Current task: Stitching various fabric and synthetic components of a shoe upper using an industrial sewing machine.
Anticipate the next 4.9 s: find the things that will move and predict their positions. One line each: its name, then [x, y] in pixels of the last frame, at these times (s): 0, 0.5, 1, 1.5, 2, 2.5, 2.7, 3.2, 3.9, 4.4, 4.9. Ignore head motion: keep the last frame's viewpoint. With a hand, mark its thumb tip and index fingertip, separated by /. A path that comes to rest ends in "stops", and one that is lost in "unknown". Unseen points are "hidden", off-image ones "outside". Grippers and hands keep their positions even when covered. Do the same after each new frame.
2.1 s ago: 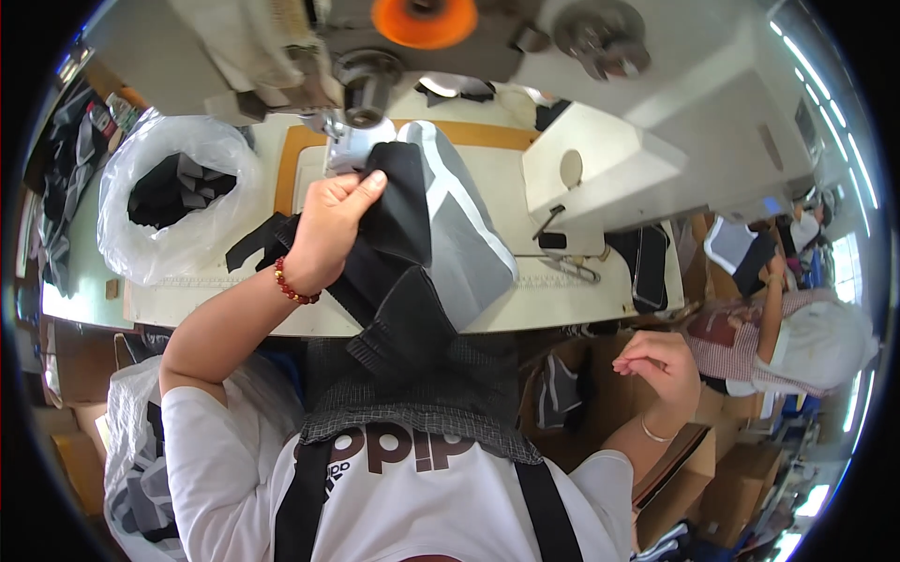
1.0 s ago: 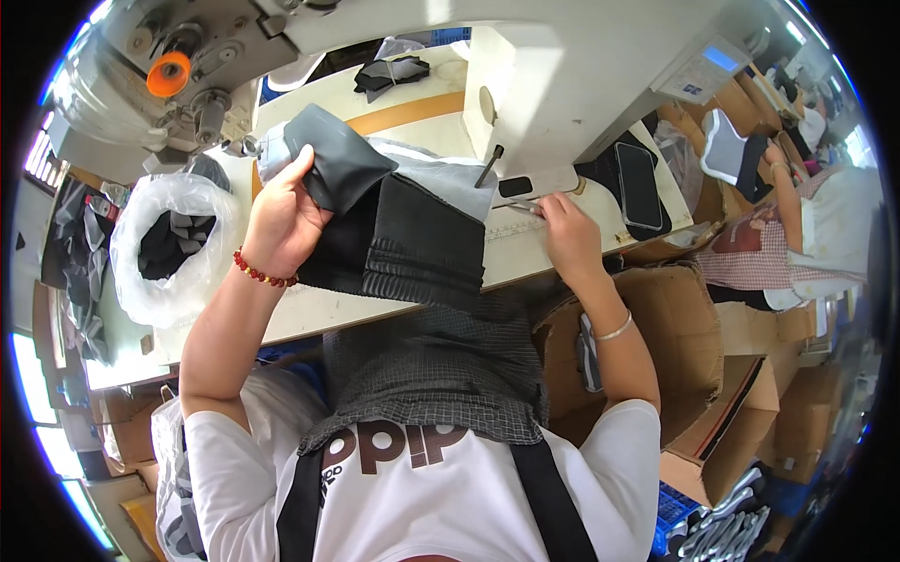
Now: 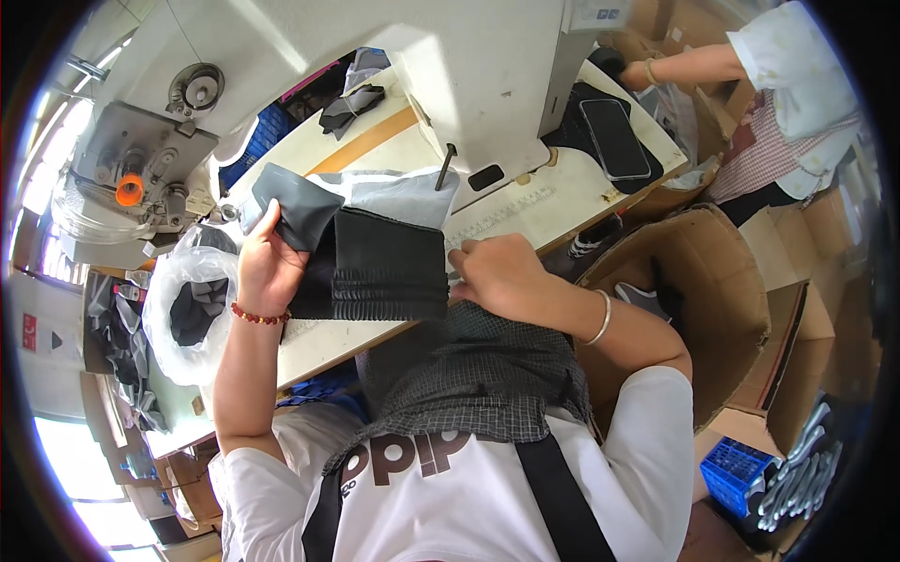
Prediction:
black and gray shoe upper: [363, 246] [362, 247] [368, 246] [336, 266] [328, 280] [320, 277] [318, 270] [330, 258] [319, 263] [339, 268] [362, 263]
metal thread snips: [457, 275] [476, 261] [516, 189] [502, 181] stops
dark gray fabric strip: [263, 316] [263, 316] [263, 316] [263, 316] [263, 316] [263, 316] [263, 316] [290, 306] [289, 313] [254, 281] [271, 266]
left hand: [268, 200]/[289, 186] [266, 203]/[289, 187] [275, 207]/[292, 194] [299, 218]/[317, 227] [282, 227]/[298, 232] [276, 225]/[299, 243] [270, 224]/[296, 234] [282, 333]/[276, 319] [278, 330]/[270, 321] [256, 275]/[253, 268] [264, 252]/[266, 249]
right hand: [460, 291]/[468, 267] [480, 269]/[493, 252] [515, 204]/[530, 192] [339, 228]/[319, 208] [293, 205]/[266, 209] [310, 199]/[274, 207] [312, 191]/[274, 200] [316, 185]/[280, 194] [304, 191]/[267, 202] [312, 203]/[280, 206] [339, 207]/[322, 206]

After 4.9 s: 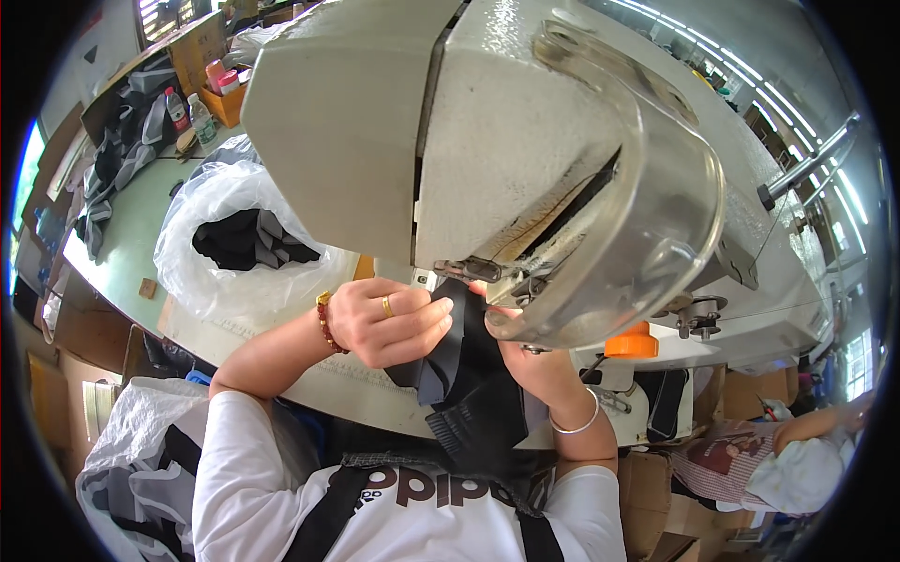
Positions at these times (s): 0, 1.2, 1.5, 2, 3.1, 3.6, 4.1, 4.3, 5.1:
black and gray shoe upper: [485, 386] [476, 394] [474, 397] [476, 412] [473, 406] [475, 396] [472, 387] [472, 386] [468, 375]
dark gray fabric strip: [439, 351] [428, 358] [428, 359] [423, 366] [428, 361] [425, 358] [418, 351] stops
left hand: [425, 317]/[433, 319] [420, 318]/[429, 318] [422, 317]/[430, 318] [421, 315]/[430, 316] [417, 314]/[437, 312] [423, 320]/[444, 312] [420, 318]/[443, 306] [421, 321]/[443, 308] [428, 304]/[447, 297]
right hand: [499, 322]/[488, 308] [482, 353]/[483, 341] [480, 358]/[483, 349] [462, 371]/[467, 332] [482, 356]/[480, 347] [496, 344]/[482, 306] [498, 326]/[481, 298] [498, 326]/[480, 297] [482, 326]/[491, 311]

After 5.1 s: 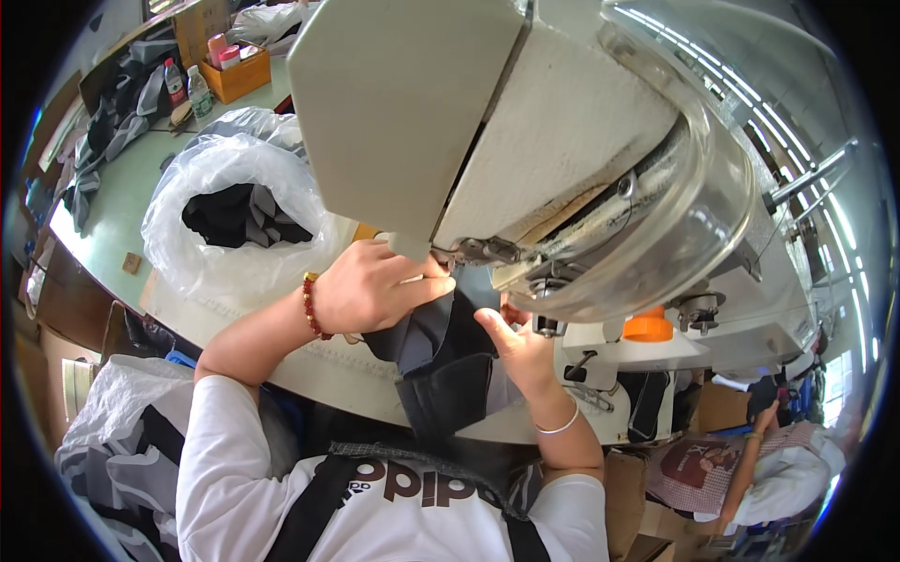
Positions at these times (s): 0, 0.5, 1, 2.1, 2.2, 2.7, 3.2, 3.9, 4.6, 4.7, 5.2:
black and gray shoe upper: [457, 365] [463, 377] [450, 386] [471, 382] [478, 382] [452, 385] [454, 395] [456, 396] [457, 384] [457, 383] [464, 383]
dark gray fabric strip: [415, 330] [380, 326] [361, 279] [433, 308] [434, 319] [370, 333] [420, 332] [427, 313] [427, 304] [427, 300] [430, 285]
left hand: [424, 290]/[444, 283] [410, 352]/[420, 305] [357, 359]/[414, 247] [418, 328]/[431, 328] [409, 336]/[425, 333] [379, 355]/[370, 332] [389, 383]/[388, 375] [399, 385]/[384, 381] [407, 370]/[398, 359] [407, 367]/[398, 356] [410, 351]/[415, 338]
right hand: [474, 316]/[483, 302] [484, 342]/[471, 323] [473, 341]/[473, 336] [486, 337]/[470, 318] [490, 335]/[477, 317] [482, 337]/[467, 325] [479, 339]/[462, 328] [474, 346]/[471, 350] [497, 324]/[476, 321] [504, 327]/[477, 315] [516, 316]/[500, 301]

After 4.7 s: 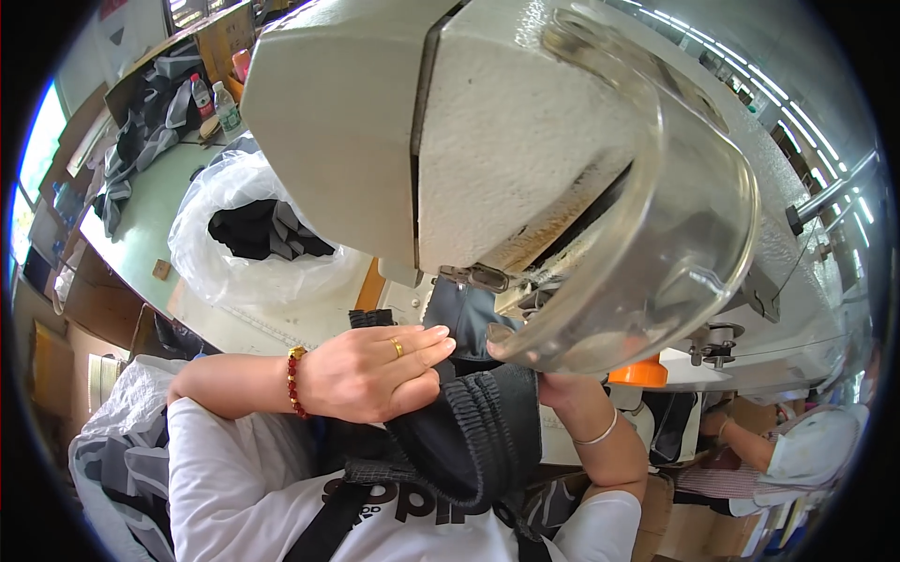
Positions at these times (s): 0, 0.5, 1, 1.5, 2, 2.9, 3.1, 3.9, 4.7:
black and gray shoe upper: [470, 400] [476, 401] [492, 376] [511, 366] [500, 345] [457, 359] [464, 355] [465, 364] [483, 376]
dark gray fabric strip: [440, 318] [445, 302] [430, 307] [447, 332] [432, 340] [400, 334] [406, 345] [412, 343] [435, 381]
left hand: [418, 383]/[409, 372] [423, 367]/[428, 355] [424, 315]/[433, 315] [458, 349]/[453, 335] [447, 342]/[449, 330] [438, 349]/[433, 333] [444, 351]/[441, 336] [439, 355]/[445, 344] [439, 372]/[457, 347]
right hand: [523, 345]/[497, 331] [532, 335]/[517, 320] [528, 307]/[525, 302] [475, 503]/[485, 471] [459, 412]/[467, 359] [516, 358]/[480, 303] [522, 357]/[483, 298] [516, 341]/[494, 319] [522, 363]/[520, 361]

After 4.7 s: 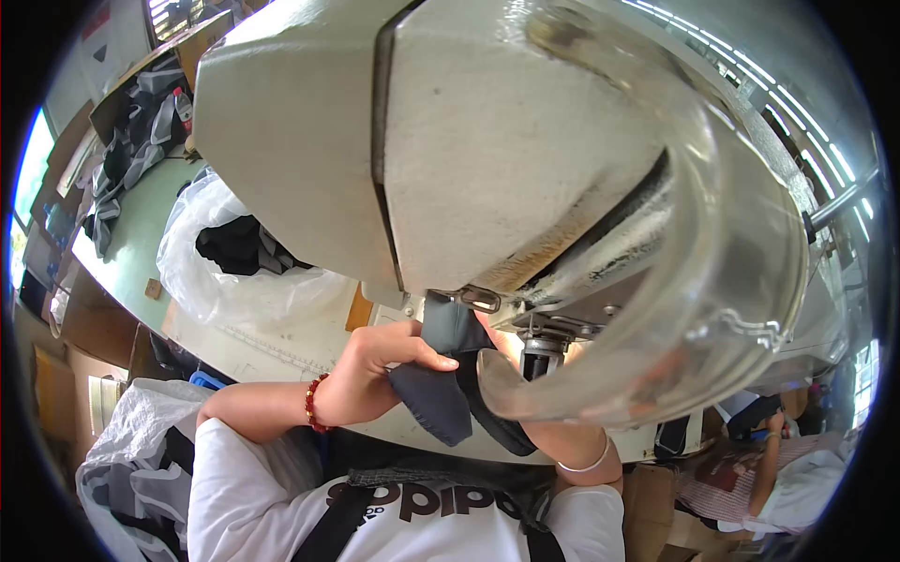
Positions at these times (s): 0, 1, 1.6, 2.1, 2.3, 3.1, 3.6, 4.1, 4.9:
black and gray shoe upper: [481, 386] [487, 354] [511, 428] [511, 427] [491, 378] [498, 370] [504, 393] [522, 396] [528, 399]
dark gray fabric strip: [433, 393] [446, 383] [427, 367] [356, 324] [421, 391] [429, 386] [442, 387] [458, 390] [459, 392]
left hand: [436, 383]/[453, 358] [426, 352]/[451, 329] [412, 325]/[412, 323] [399, 328]/[401, 314] [408, 375]/[422, 358] [416, 363]/[426, 348] [426, 349]/[450, 332] [448, 341]/[465, 327] [446, 344]/[462, 327]
right hand: [520, 371]/[519, 369] [515, 375]/[515, 337] [507, 363]/[499, 351] [516, 345]/[503, 330] [498, 363]/[491, 333] [584, 328]/[522, 324] [565, 375]/[565, 364] [843, 351]/[836, 344] [846, 331]/[847, 322]

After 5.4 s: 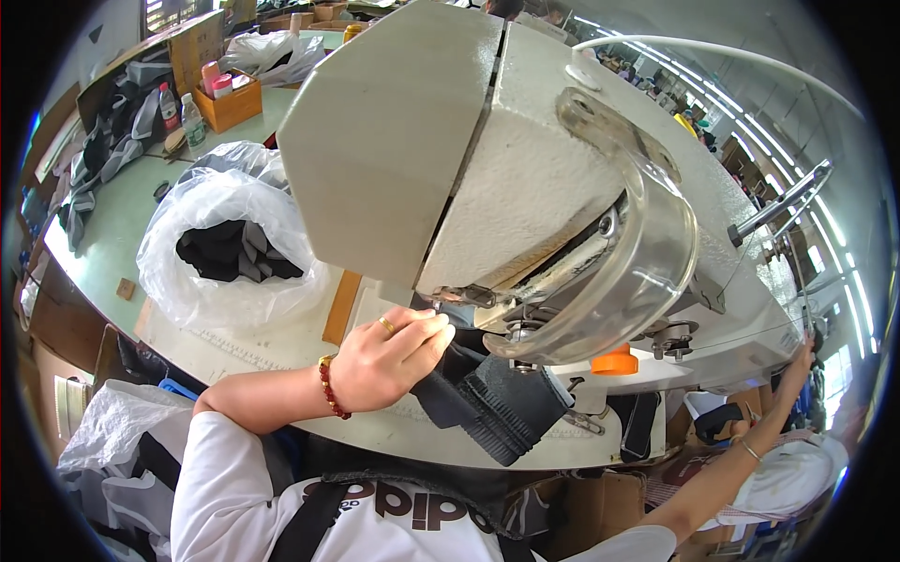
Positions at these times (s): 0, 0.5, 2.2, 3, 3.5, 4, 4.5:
black and gray shoe upper: [506, 398] [508, 396] [447, 383] [469, 385] [463, 376] stops
dark gray fabric strip: [443, 393] [443, 393] [378, 322] [410, 382] [396, 367] [395, 378] [398, 382]
left hand: [426, 352]/[443, 335] [427, 349]/[444, 333] [402, 335]/[414, 320] [397, 365]/[424, 343] [403, 339]/[419, 330] [408, 358]/[425, 341] [412, 360]/[430, 340]
right hand: [806, 341]/[802, 331] [801, 344]/[801, 333] [481, 363]/[465, 325] [522, 342]/[495, 336] [514, 369]/[497, 340] [511, 366]/[496, 346] [506, 382]/[493, 356]

